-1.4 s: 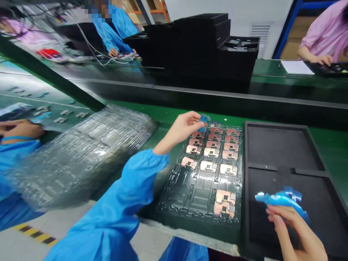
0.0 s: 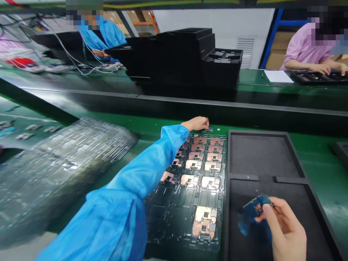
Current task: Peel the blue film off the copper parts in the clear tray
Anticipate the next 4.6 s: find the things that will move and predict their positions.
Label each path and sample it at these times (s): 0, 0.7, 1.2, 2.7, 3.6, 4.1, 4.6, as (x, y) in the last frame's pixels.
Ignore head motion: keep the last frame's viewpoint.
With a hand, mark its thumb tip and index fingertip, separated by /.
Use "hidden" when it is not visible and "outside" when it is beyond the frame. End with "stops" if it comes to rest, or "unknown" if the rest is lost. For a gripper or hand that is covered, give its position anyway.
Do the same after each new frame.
copper part with blue film: (257, 208) (249, 208) (237, 206) (238, 216) stops
copper part with blue film: (209, 128) (194, 174) (182, 228) (217, 254) outside outside (205, 250)
blue protective film: hidden (194, 174) (182, 228) outside outside outside outside
blue protective film: (254, 208) (247, 209) (236, 208) (236, 218) stops
left hand: (211, 129)/(208, 128) (198, 171)/(197, 165) (182, 225)/(182, 218) (212, 258)/(214, 246) outside (201, 253)/outside (198, 241)/(200, 249)
right hand: (265, 205)/(265, 203) (253, 202)/(254, 198) (236, 200)/(241, 195) outside outside outside outside

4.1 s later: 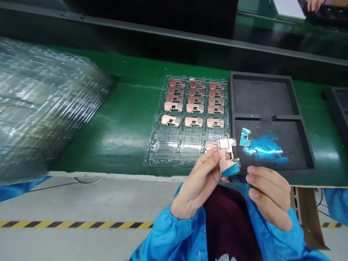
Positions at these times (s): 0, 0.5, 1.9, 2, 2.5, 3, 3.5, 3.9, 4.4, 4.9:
copper part with blue film: (228, 157) (224, 152) (229, 158) (228, 158) (215, 128) (217, 131) (217, 134) stops
blue protective film: (232, 169) (279, 157) hidden hidden hidden hidden hidden hidden hidden hidden
left hand: (224, 148)/(226, 160) (219, 145)/(217, 154) (231, 151)/(226, 159) (228, 154)/(221, 161) (212, 125)/(216, 126) (215, 127)/(216, 130) (215, 129)/(217, 132) (215, 130)/(216, 132) (215, 129)/(214, 131) (214, 129)/(214, 131)
right hand: (250, 187)/(250, 204) (275, 163)/(279, 161) (231, 162)/(229, 170) (229, 167)/(228, 173) (219, 156)/(214, 150) (217, 156)/(216, 143) (216, 163)/(211, 156) (228, 157)/(221, 150) (247, 141)/(243, 131) (246, 139)/(243, 128)

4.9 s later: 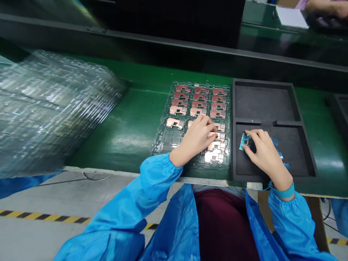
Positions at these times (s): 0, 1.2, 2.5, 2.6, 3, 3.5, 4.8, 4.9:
copper part with blue film: (245, 141) (255, 147) (242, 151) (242, 152) (234, 155) (238, 156) (234, 154) (235, 155)
blue protective film: (244, 141) (255, 147) (243, 150) (243, 151) (236, 154) (239, 159) (236, 161) (237, 162)
left hand: (215, 133)/(215, 134) (249, 145)/(251, 139) (240, 154)/(238, 153) (239, 155)/(237, 155) (233, 156)/(234, 159) (234, 162)/(235, 166) (231, 156)/(228, 153) (232, 156)/(230, 153)
right hand: (246, 144)/(244, 132) (250, 144)/(254, 136) (249, 147)/(244, 151) (249, 147)/(243, 152) (247, 155)/(238, 150) (244, 164)/(233, 164) (245, 162)/(238, 162) (245, 163)/(238, 163)

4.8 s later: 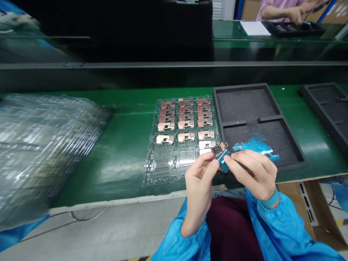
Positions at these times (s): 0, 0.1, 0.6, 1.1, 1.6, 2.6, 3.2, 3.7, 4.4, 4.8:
copper part with blue film: (221, 156) (222, 156) (225, 160) (225, 163) (223, 164) (216, 161) (212, 158) (207, 153) (215, 156) (215, 159)
blue protective film: (223, 162) (224, 162) (224, 161) (224, 165) (222, 168) (216, 170) (215, 170) (253, 146) hidden hidden
left hand: (219, 158)/(217, 156) (219, 158)/(218, 156) (220, 159)/(224, 157) (219, 159)/(224, 158) (215, 159)/(224, 157) (212, 155)/(216, 156) (213, 153)/(212, 153) (205, 149)/(203, 141) (212, 157)/(215, 164) (213, 160)/(220, 152)
right hand: (232, 161)/(225, 161) (232, 161)/(225, 163) (233, 156)/(226, 141) (233, 152)/(226, 148) (232, 152)/(228, 153) (227, 172)/(221, 176) (232, 187)/(224, 194) (256, 152)/(253, 148) (226, 171)/(213, 162) (226, 170)/(212, 161)

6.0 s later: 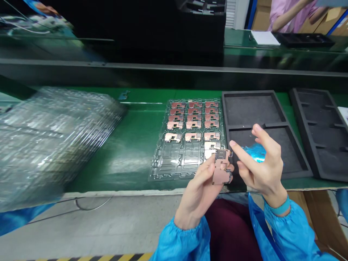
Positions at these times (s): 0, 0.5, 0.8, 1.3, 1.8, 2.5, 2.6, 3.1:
copper part with blue film: (222, 167) (219, 161) (217, 157) (218, 157) (219, 156) (165, 145) (169, 148) (177, 143)
left hand: (217, 159)/(224, 159) (215, 155)/(218, 156) (215, 153)/(218, 152) (216, 155)/(220, 152) (212, 155)/(217, 153) (164, 145)/(168, 144) (162, 146)/(169, 147) (177, 146)/(181, 138)
right hand: (240, 163)/(229, 149) (240, 169)/(229, 151) (226, 172)/(222, 166) (227, 169)/(215, 167) (227, 166)/(216, 167) (237, 151)/(233, 144) (241, 149)/(237, 142) (241, 149)/(237, 145)

